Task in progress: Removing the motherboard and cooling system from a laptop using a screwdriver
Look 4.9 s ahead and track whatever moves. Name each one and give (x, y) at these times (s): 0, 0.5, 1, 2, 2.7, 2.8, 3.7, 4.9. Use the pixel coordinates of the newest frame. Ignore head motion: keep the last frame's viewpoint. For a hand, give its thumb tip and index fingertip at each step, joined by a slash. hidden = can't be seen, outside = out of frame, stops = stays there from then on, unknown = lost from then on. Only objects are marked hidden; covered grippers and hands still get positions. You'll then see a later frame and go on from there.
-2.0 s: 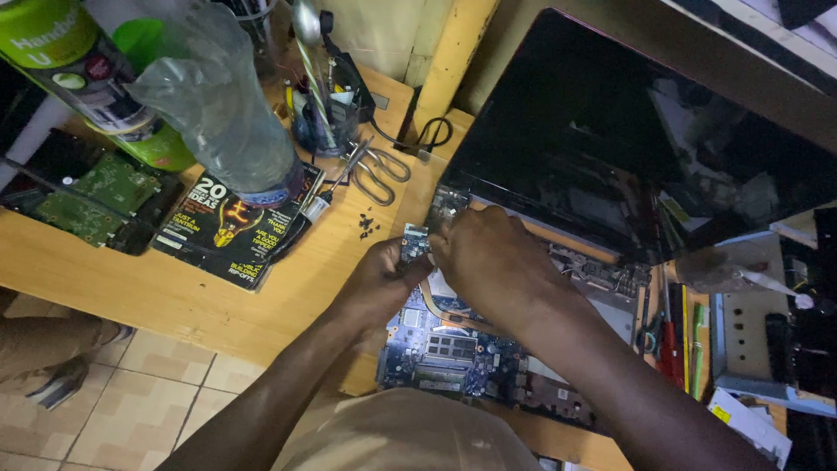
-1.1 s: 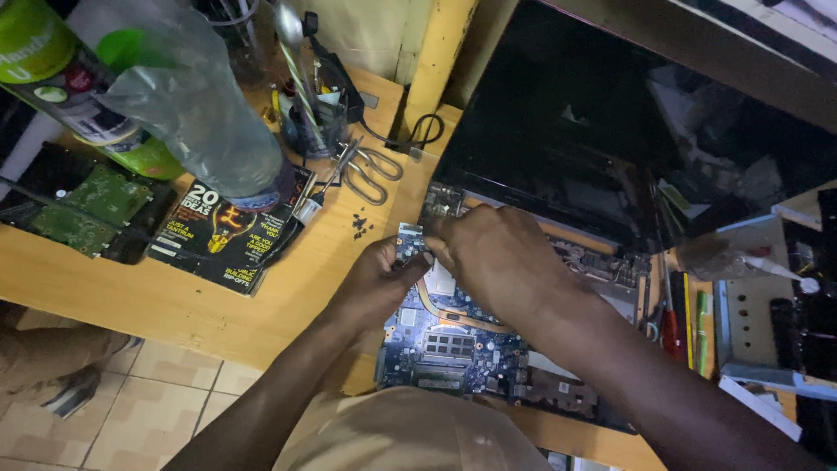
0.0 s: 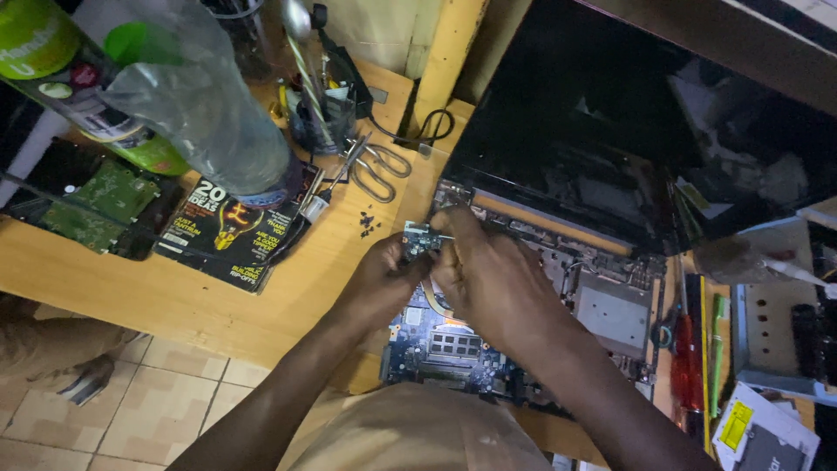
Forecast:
small yellow-handled screwdriver: hidden hidden (470, 257) (461, 255) (444, 252) (443, 253) (494, 223) hidden
left hand: (430, 258)/(444, 251) (438, 253)/(450, 246) (441, 273)/(448, 249) (438, 262)/(447, 248) (437, 268)/(445, 255) (439, 265)/(447, 250) (449, 260)/(449, 253) (446, 256)/(451, 241)
right hand: (444, 260)/(436, 231) (447, 245)/(444, 241) (452, 255)/(450, 242) (449, 261)/(446, 244) (448, 266)/(442, 239) (449, 271)/(443, 239) (480, 234)/(481, 233) (447, 252)/(447, 243)

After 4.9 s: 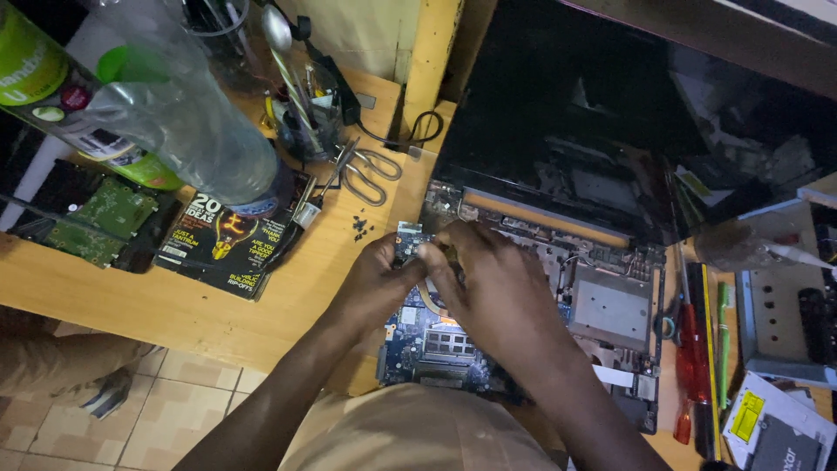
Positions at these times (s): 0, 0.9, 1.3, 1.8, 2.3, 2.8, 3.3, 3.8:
small yellow-handled screwdriver: hidden (465, 245) (451, 257) (472, 252) (665, 341) (607, 329) (527, 311) (508, 277)
left hand: (435, 256)/(441, 241) (431, 271)/(436, 250) (428, 265)/(433, 249) (422, 276)/(435, 261) (425, 261)/(438, 256) (426, 261)/(439, 252) (449, 269)/(447, 242) (448, 268)/(438, 241)
right hand: (432, 251)/(433, 242) (470, 230)/(467, 238) (435, 265)/(433, 245) (461, 267)/(456, 253) (646, 336)/(637, 343) (633, 337)/(626, 349) (536, 271)/(529, 284) (477, 279)/(475, 264)

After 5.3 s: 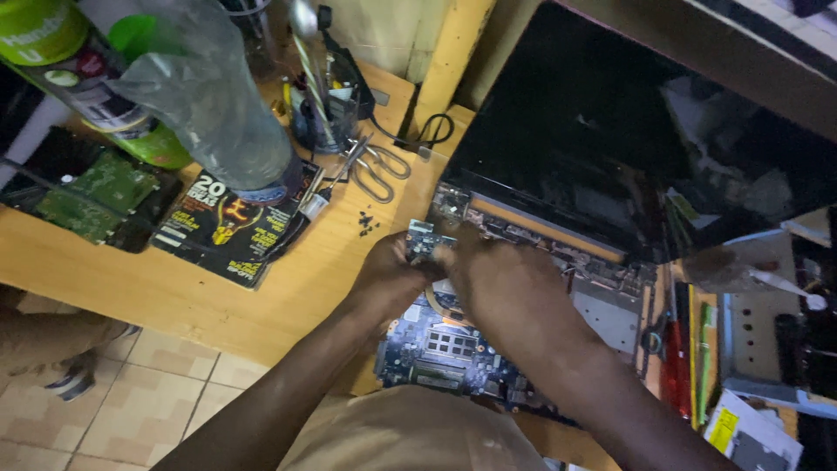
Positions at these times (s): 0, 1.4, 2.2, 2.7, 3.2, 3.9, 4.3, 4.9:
small yellow-handled screwdriver: hidden hidden hidden (486, 263) (495, 272) (533, 243) (484, 285) (498, 290)
right hand: (466, 270)/(479, 277) (472, 269)/(461, 243) (472, 280)/(458, 249) (474, 265)/(470, 256) (481, 279)/(477, 260) (511, 249)/(504, 245) (469, 285)/(471, 270) (487, 303)/(491, 279)

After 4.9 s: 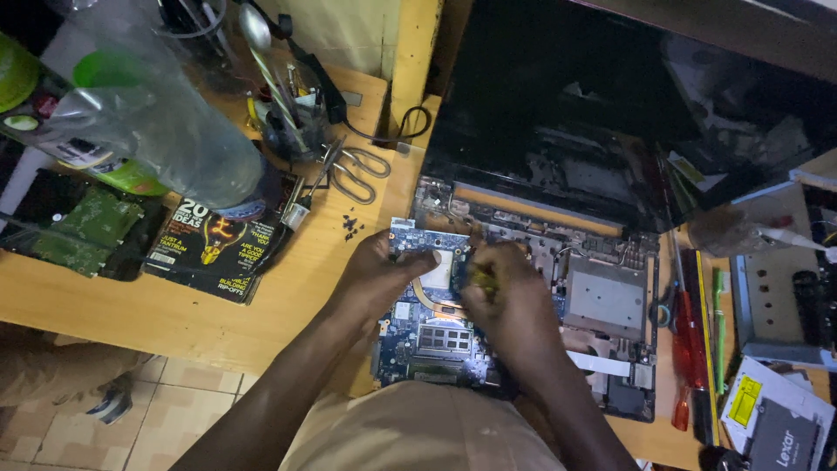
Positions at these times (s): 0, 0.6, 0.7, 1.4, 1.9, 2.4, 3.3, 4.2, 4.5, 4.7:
small yellow-handled screwdriver: (484, 280) (514, 298) (519, 301) (560, 325) (499, 303) (510, 308) (522, 303) (500, 292) hidden hidden
left hand: (436, 257)/(423, 239) (440, 254)/(435, 245) (441, 254)/(436, 244) (437, 250)/(427, 245) (433, 247)/(388, 226) (444, 248)/(420, 232) (466, 332)/(466, 292) (467, 334)/(457, 297) (467, 336)/(458, 287) (468, 336)/(460, 283)
right hand: (475, 293)/(476, 270) (652, 327)/(648, 334) (640, 322)/(635, 326) (583, 309)/(553, 334) (509, 302)/(493, 305) (522, 304)/(508, 305) (508, 299)/(497, 294) (482, 300)/(473, 284) (470, 282)/(502, 312) (466, 289)/(483, 300)

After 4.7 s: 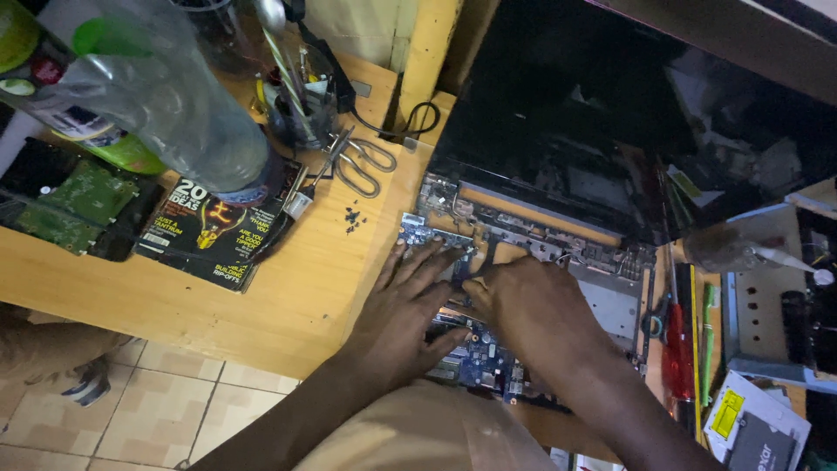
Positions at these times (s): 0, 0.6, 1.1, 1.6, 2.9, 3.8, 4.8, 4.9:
blue laptop motherboard with copper heat pipe: (454, 309) (453, 309) (451, 305) (444, 303) stops
left hand: (467, 335)/(462, 281) (438, 299)/(410, 243) (426, 271)/(398, 239) (418, 294)/(416, 273) (423, 285)/(419, 286) (425, 286)/(420, 275) stops
right hand: (468, 287)/(484, 299) (482, 290)/(502, 295) (488, 290)/(489, 279) (477, 305)/(461, 297) (475, 289)/(465, 263) (482, 295)/(486, 258) (478, 313)/(464, 278) (477, 294)/(463, 280)

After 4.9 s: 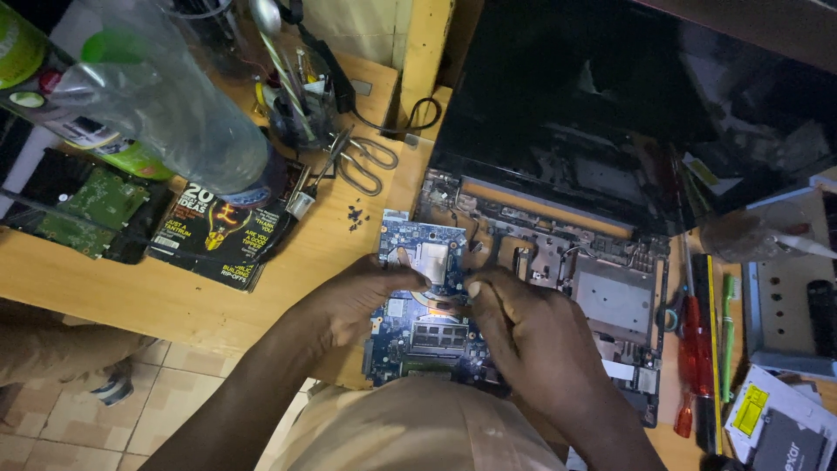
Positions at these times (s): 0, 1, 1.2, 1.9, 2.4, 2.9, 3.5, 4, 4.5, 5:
small yellow-handled screwdriver: hidden (533, 288) (518, 291) (474, 299) (555, 295) (702, 320) (667, 322) (632, 324) (474, 310) (464, 304)
left hand: (431, 288)/(427, 279) (429, 287)/(429, 283) (430, 289)/(428, 285) (429, 287)/(428, 282) (427, 288)/(427, 280) (430, 288)/(429, 287) (429, 289)/(429, 285) (428, 289)/(425, 280) (421, 268)/(425, 264) (421, 268)/(430, 266)
right hand: (479, 294)/(466, 280) (505, 292)/(502, 280) (503, 288)/(493, 295) (456, 314)/(459, 282) (533, 305)/(536, 293) (665, 312)/(669, 303) (647, 314)/(655, 307) (605, 315)/(582, 327) (451, 310)/(446, 299) (445, 301)/(441, 293)

